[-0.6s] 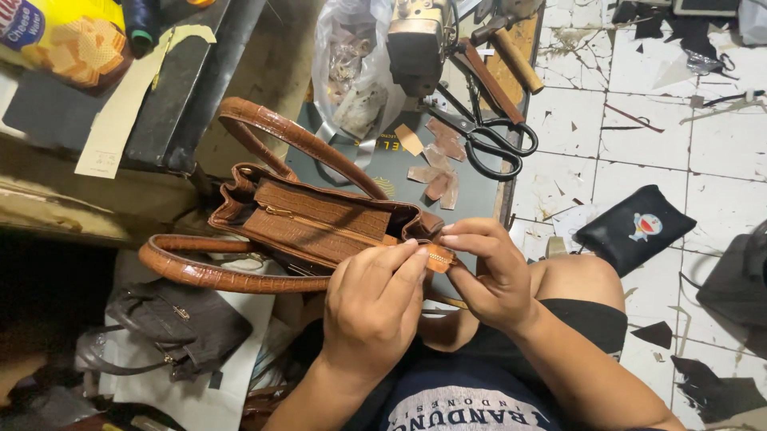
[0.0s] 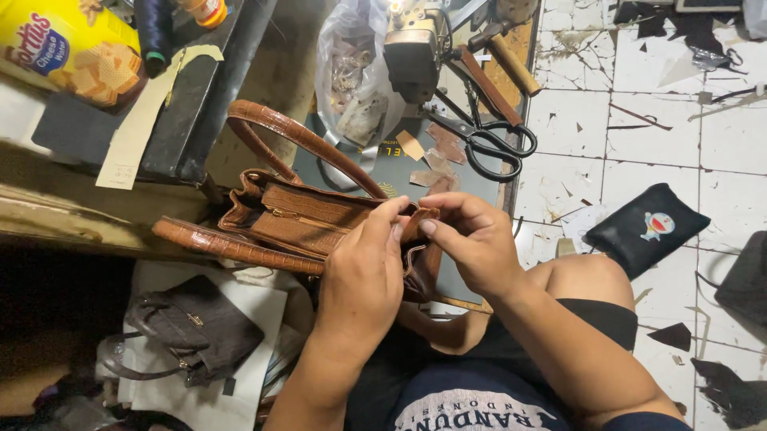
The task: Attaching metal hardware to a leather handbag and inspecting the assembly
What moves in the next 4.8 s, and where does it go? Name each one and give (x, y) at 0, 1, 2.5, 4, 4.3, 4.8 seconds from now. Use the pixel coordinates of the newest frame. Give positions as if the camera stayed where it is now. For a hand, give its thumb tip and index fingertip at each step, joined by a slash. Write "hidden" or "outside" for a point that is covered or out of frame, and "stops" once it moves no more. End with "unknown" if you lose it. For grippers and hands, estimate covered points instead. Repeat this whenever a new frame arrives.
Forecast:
left hand: (396, 230)/(406, 199) (401, 213)/(410, 180) (400, 222)/(396, 190) (407, 225)/(403, 203) (408, 222)/(402, 198) (403, 218)/(398, 192)
right hand: (423, 225)/(423, 201) (419, 207)/(423, 190) (424, 204)/(426, 180) (422, 210)/(433, 185) (439, 190)/(437, 165) (436, 214)/(438, 185)

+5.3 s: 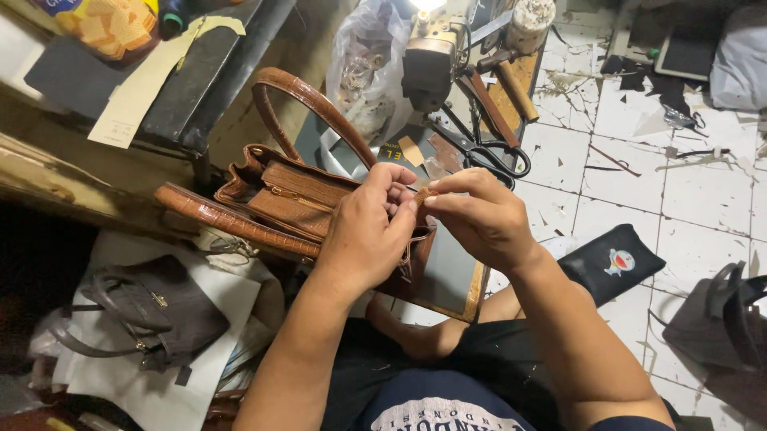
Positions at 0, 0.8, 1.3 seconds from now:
left hand: (409, 209)/(411, 187) (421, 218)/(406, 193) (432, 222)/(406, 189)
right hand: (429, 203)/(424, 204) (428, 210)/(429, 190) (433, 207)/(436, 182)

